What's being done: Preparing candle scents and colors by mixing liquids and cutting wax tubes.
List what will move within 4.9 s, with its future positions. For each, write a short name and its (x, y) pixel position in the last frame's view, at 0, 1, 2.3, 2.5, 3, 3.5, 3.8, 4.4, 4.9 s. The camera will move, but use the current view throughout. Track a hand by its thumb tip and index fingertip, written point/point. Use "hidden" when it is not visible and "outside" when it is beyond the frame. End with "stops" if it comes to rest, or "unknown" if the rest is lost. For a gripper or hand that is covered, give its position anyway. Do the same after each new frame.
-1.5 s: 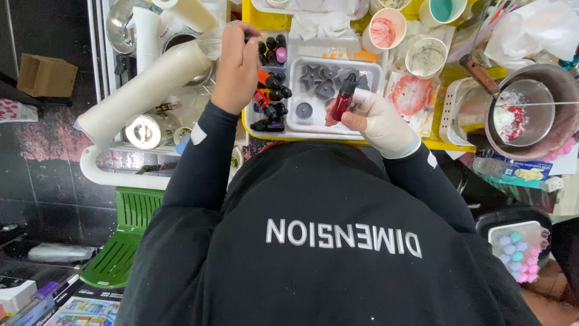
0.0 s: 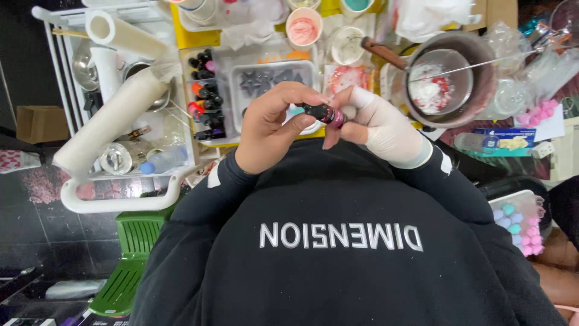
small red dye bottle: (335, 118) (421, 85) (365, 93) (360, 88) (323, 101) (301, 115) (326, 106) (382, 122) (482, 50)
black bottle cap: (317, 111) (395, 84) (320, 79) (307, 78) hidden hidden hidden hidden hidden
left hand: (314, 121)/(318, 101) (404, 92)/(392, 80) (354, 100)/(363, 81) (315, 80)/(314, 68) (328, 107)/(331, 90) (299, 113)/(310, 118) (299, 104)/(320, 107) (304, 108)/(318, 108) (311, 109)/(323, 108)
right hand: (344, 130)/(333, 112) (429, 93)/(447, 82) (371, 97)/(379, 84) (375, 92)/(377, 79) (341, 95)/(314, 90) (306, 140)/(302, 81) (321, 127)/(330, 72) (479, 73)/(538, 2) (469, 51)/(526, 10)

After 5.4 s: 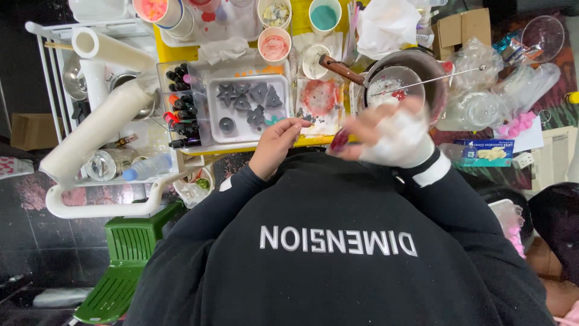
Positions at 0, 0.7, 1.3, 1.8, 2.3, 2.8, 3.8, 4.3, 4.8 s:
small red dye bottle: (340, 139) (359, 131) (443, 106) (461, 100) (377, 131) (470, 74) (419, 71) (329, 125) (332, 142)
left hand: (299, 126)/(310, 126) (313, 107)/(314, 97) (317, 93)/(320, 87) (307, 90)/(313, 75) (302, 112)/(300, 104) (305, 112)/(301, 120) (313, 116)/(310, 116) (322, 128)/(323, 135) (329, 143)/(326, 148)
right hand: (336, 146)/(347, 113) (353, 135)/(376, 111) (423, 109)/(477, 86) (441, 98)/(486, 88) (375, 137)/(389, 116) (438, 83)/(506, 44) (391, 95)/(443, 45) (324, 157)/(341, 95) (347, 128)/(350, 130)

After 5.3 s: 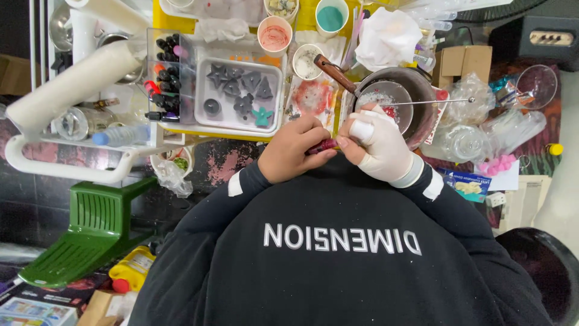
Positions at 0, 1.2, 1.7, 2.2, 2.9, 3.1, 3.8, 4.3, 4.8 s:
small red dye bottle: (322, 146) hidden hidden hidden hidden hidden (248, 133) (309, 108) (318, 93)
crumpled white tissue: (387, 40) (402, 45) (447, 41) (511, 46) (388, 50) (395, 39) stops
left hand: (333, 155)/(327, 139) (280, 129)/(275, 132) (277, 126)/(271, 128) (278, 124)/(272, 128) (277, 122)/(272, 125) (270, 120)/(270, 123) (253, 147)/(262, 129) (233, 129)/(239, 111) (238, 123)/(239, 111)
right hand: (339, 140)/(347, 143) (393, 59)/(377, 16) (484, 32)/(485, 34) (535, 36)/(530, 38) (387, 56)/(387, 39) (404, 37)/(407, 23) (252, 143)/(256, 127) (301, 112)/(310, 104) (312, 97)/(321, 92)

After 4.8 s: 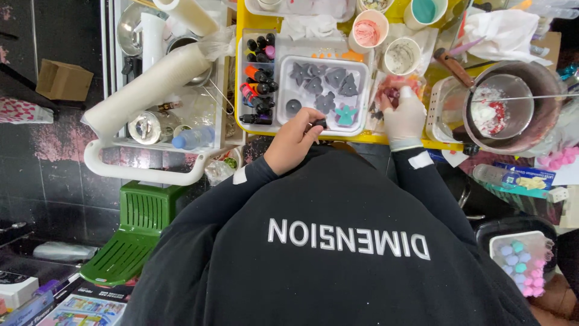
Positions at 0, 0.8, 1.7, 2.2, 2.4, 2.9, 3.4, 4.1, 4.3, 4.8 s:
black bottle cap: (318, 123) (370, 113) (394, 106) hidden hidden hidden hidden hidden hidden hidden
long metal stirring spoon: (529, 98) (529, 98) (519, 100) (536, 115) (527, 103) (467, 132) (508, 98) (484, 112) (512, 113) (470, 131)
small steel pot with wooden handle: (501, 107) (501, 107) (501, 107) (489, 107) (481, 100) (468, 104) (474, 99) (470, 104) stops
left hand: (321, 129)/(321, 117) (371, 120)/(371, 110) (392, 114)/(390, 103) (452, 84)/(469, 62) (443, 80)/(455, 65) (421, 83)/(442, 71) (433, 82)/(449, 73) (434, 88)/(447, 80) (433, 87)/(447, 80) (435, 90)/(445, 86)
right hand: (382, 98)/(391, 93) (400, 136)/(416, 134) outside/(567, 83) (561, 118)/(552, 120) (558, 117)/(555, 122) (487, 139)/(485, 144) (535, 103)/(529, 106) (493, 127)/(493, 126) (526, 117)/(527, 118) (481, 139)/(483, 140)

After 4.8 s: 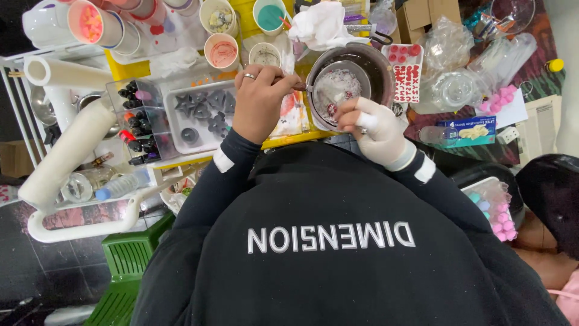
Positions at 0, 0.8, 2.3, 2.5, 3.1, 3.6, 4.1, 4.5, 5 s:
long metal stirring spoon: (342, 116) (353, 99) (364, 103) (345, 117) (358, 110) (362, 92) (351, 94) (362, 104) (361, 99)
left hand: (292, 89)/(298, 83) (285, 94)/(294, 81) (282, 93)/(294, 85) (284, 92)/(296, 86) (282, 92)/(293, 86) (282, 94)/(293, 87) (285, 94)/(294, 87) (284, 94)/(293, 86) (278, 92)/(290, 86)
right hand: (348, 121)/(345, 123) (357, 96)/(353, 96) (374, 99)/(368, 101) (349, 112)/(344, 117) (360, 104)/(357, 111) (372, 94)/(368, 95) (354, 101)/(348, 103) (359, 105)/(353, 109) (363, 94)/(359, 97)

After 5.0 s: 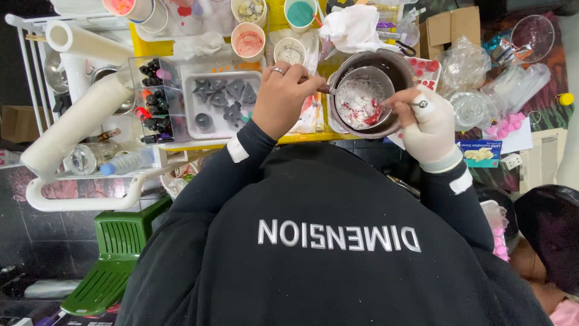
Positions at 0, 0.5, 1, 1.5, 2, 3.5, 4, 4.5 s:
long metal stirring spoon: (394, 106) (374, 94) (360, 119) (372, 114) (366, 98) (394, 105) (387, 119) (374, 120)
right hand: (395, 102)/(391, 104) (376, 99)/(369, 96) (357, 114)/(350, 111) (372, 110)/(368, 104) (367, 106)/(353, 100) (401, 105)/(393, 103) (392, 116)/(391, 116) (380, 120)/(375, 122)

